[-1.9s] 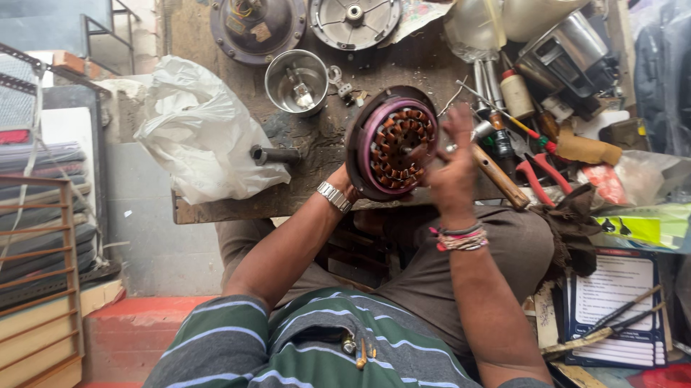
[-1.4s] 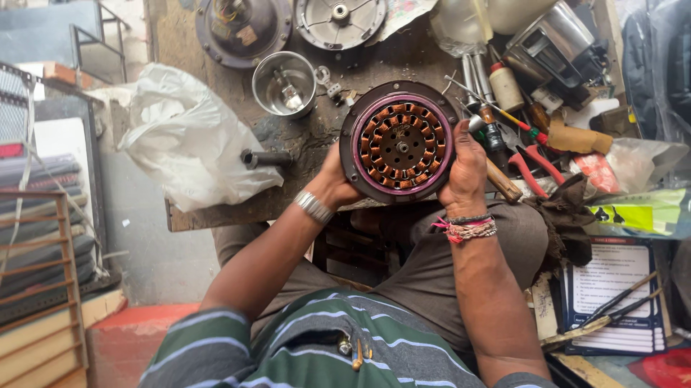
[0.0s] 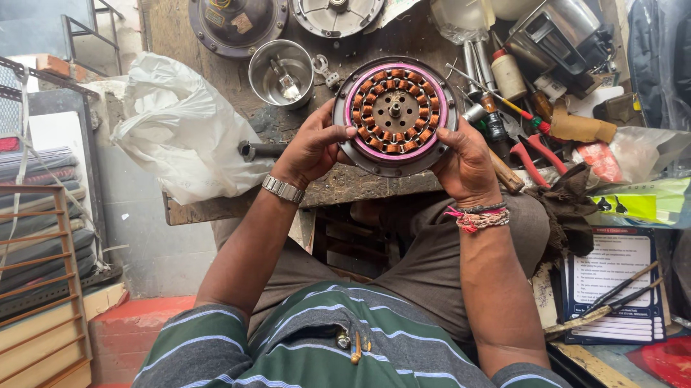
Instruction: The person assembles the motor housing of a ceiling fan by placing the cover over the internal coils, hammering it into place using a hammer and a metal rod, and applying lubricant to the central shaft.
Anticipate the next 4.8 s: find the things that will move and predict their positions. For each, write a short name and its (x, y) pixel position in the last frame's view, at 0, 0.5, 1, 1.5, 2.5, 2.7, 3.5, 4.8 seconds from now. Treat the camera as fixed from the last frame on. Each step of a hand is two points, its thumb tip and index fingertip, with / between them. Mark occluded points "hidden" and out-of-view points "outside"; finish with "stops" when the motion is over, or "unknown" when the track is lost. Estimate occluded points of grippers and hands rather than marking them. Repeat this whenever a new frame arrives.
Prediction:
fan motor housing with copper coils: (394, 115) (398, 114) (396, 121) (397, 120) (397, 129) (400, 130) (396, 131) (466, 180)
left hand: (352, 128)/(358, 96) (354, 131)/(360, 93) (365, 120)/(360, 94) (366, 128)/(362, 95) (366, 133)/(363, 110) (365, 120)/(368, 114) (367, 125)/(364, 117) (445, 221)/(462, 205)
right hand: (444, 125)/(428, 103) (444, 130)/(432, 97) (437, 124)/(428, 104) (437, 128)/(431, 108) (438, 120)/(431, 115) (453, 114)/(433, 118) (442, 118)/(428, 114) (519, 114)/(472, 129)

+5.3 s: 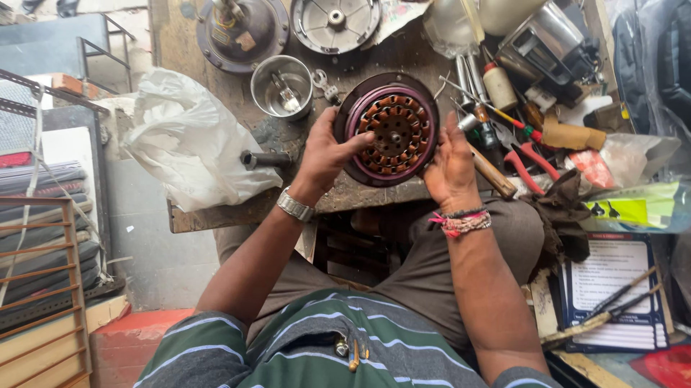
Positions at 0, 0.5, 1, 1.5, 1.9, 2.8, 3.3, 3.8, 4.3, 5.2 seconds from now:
fan motor housing with copper coils: (388, 130) (400, 148) (395, 139) (392, 135) (394, 131) (387, 130) (384, 130) (395, 135) stops
wooden-handled ball-peen hammer: (489, 169) (489, 169) (489, 169) (489, 169) (489, 169) (489, 169) (489, 169) (489, 169) (484, 165) (476, 159)
short dark metal pipe: (266, 160) (266, 160) (266, 160) (266, 160) (266, 160) (266, 160) (266, 160) (254, 162) (397, 71) (387, 122)
left hand: (372, 136)/(359, 116) (383, 176)/(401, 156) (342, 113)/(361, 117) (348, 112)/(363, 121) (350, 108)/(360, 119) (351, 108)/(360, 120) (348, 109)/(359, 123) (351, 109)/(354, 123) (355, 106)/(365, 119) (350, 113)/(361, 126)
right hand: (459, 117)/(420, 118) (455, 129)/(420, 124) (436, 134)/(435, 104) (418, 129)/(425, 113) (433, 126)/(445, 97) (399, 126)/(392, 109) (381, 121)/(385, 107) (265, 185)/(241, 166) (409, 68)/(423, 57) (479, 170)/(488, 153)

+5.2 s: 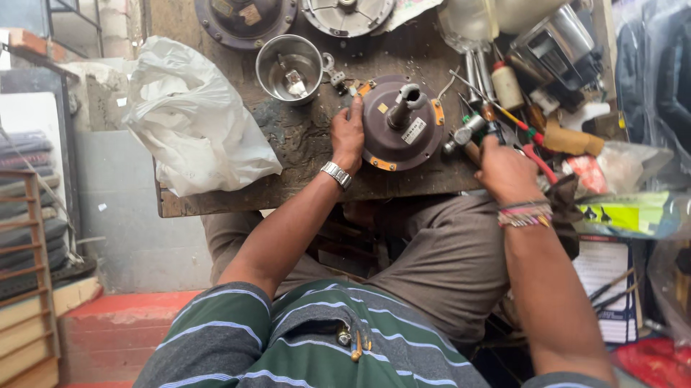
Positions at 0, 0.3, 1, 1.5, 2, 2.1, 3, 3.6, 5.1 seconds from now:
wooden-handled ball-peen hammer: (477, 154) (475, 148) (517, 95) (505, 89) (425, 120) (481, 101) (468, 111) (479, 166) (492, 180)
right hand: (480, 165)/(489, 148) (475, 160)/(494, 137) (505, 149)/(545, 99) (501, 133)/(514, 88) (438, 153)/(440, 102) (486, 166)/(493, 125) (452, 173)/(460, 141) (494, 186)/(493, 163) (432, 111)/(434, 121)

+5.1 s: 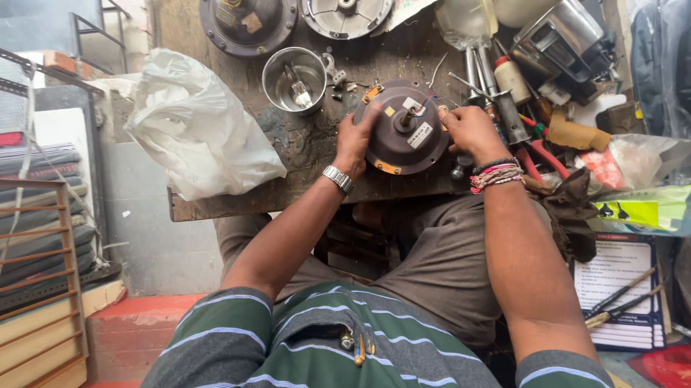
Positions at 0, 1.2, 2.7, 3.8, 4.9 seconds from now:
fan motor housing with copper coils: (403, 128) (412, 110) (390, 140) (406, 143) (401, 123)
wooden-handled ball-peen hammer: (491, 178) (491, 178) (489, 166) (465, 165) hidden
left hand: (374, 103)/(372, 106) (361, 90)/(366, 73) (344, 109)/(352, 123) (381, 108)/(384, 112) (361, 97)/(367, 105)
right hand: (441, 112)/(444, 122) (490, 94)/(452, 87) (485, 160)/(487, 154) (511, 104)/(514, 106) (410, 217)/(417, 186)

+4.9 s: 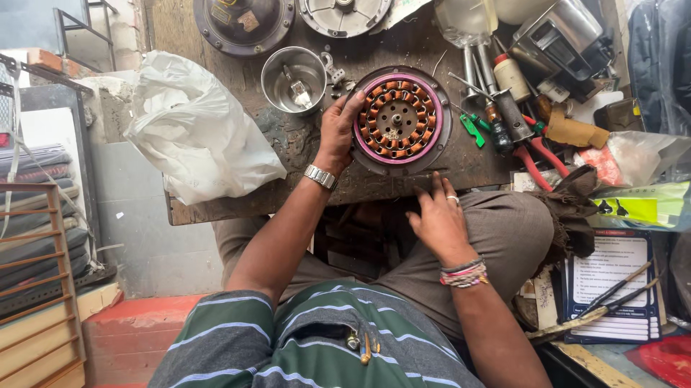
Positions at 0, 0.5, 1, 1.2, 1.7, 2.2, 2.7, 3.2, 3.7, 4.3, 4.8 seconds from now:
fan motor housing with copper coils: (399, 121) (402, 118) (406, 118) (409, 107) (412, 105) (413, 109) (409, 103) (409, 105) (403, 109) (406, 113) (406, 118)
left hand: (359, 95)/(365, 103) (362, 93)/(369, 100) (368, 89)/(375, 97) (370, 80)/(376, 88) (373, 81)/(381, 84) (376, 84)/(381, 86) (372, 82)/(378, 86) (372, 82)/(378, 85) (369, 83)/(374, 89) (371, 88)/(377, 93) (370, 91)/(376, 96)
right hand: (409, 214)/(416, 183) (439, 320)/(445, 301) (366, 250)/(365, 248) (349, 211)/(346, 213) (351, 179)/(350, 180) (357, 176)/(356, 175) (358, 166)/(358, 164) (353, 166)/(354, 160) (355, 229)/(353, 223) (531, 158)/(558, 140) (520, 142)/(550, 129)

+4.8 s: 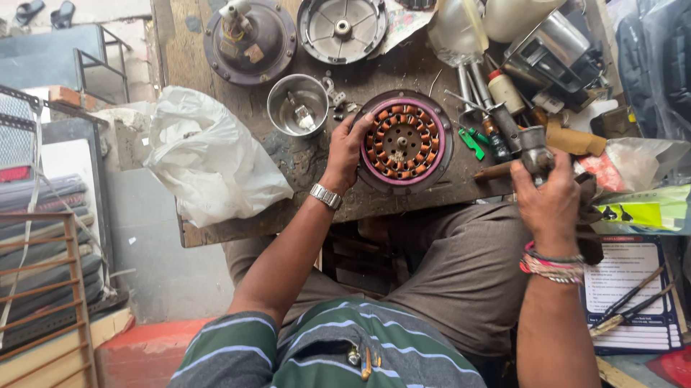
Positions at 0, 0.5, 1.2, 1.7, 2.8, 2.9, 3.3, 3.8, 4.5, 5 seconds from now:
fan motor housing with copper coils: (403, 141) (411, 141) (415, 132) (407, 125) (384, 81) (383, 80) (382, 86) (406, 151) (410, 155) (390, 138)
wooden-handled ball-peen hammer: (520, 162) (502, 77) (527, 63) (545, 78) (450, 122) (459, 115) (458, 123) (486, 102) (494, 95) (480, 146)
left hand: (368, 118)/(374, 122) (389, 116)/(389, 118) (395, 116)/(386, 120) (370, 100)/(375, 109) (334, 70)/(345, 74) (330, 70)/(343, 76) (330, 73)/(341, 81) (380, 127)/(381, 127) (380, 135)/(374, 144) (331, 115)/(347, 120)
right hand: (513, 162)/(541, 149) (500, 78)/(563, 46) (501, 79)/(563, 48) (545, 54)/(583, 28) (429, 132)/(444, 98) (440, 126)/(457, 90) (435, 137)/(444, 100) (471, 103)/(494, 81) (477, 96)/(499, 74) (458, 157)/(442, 140)

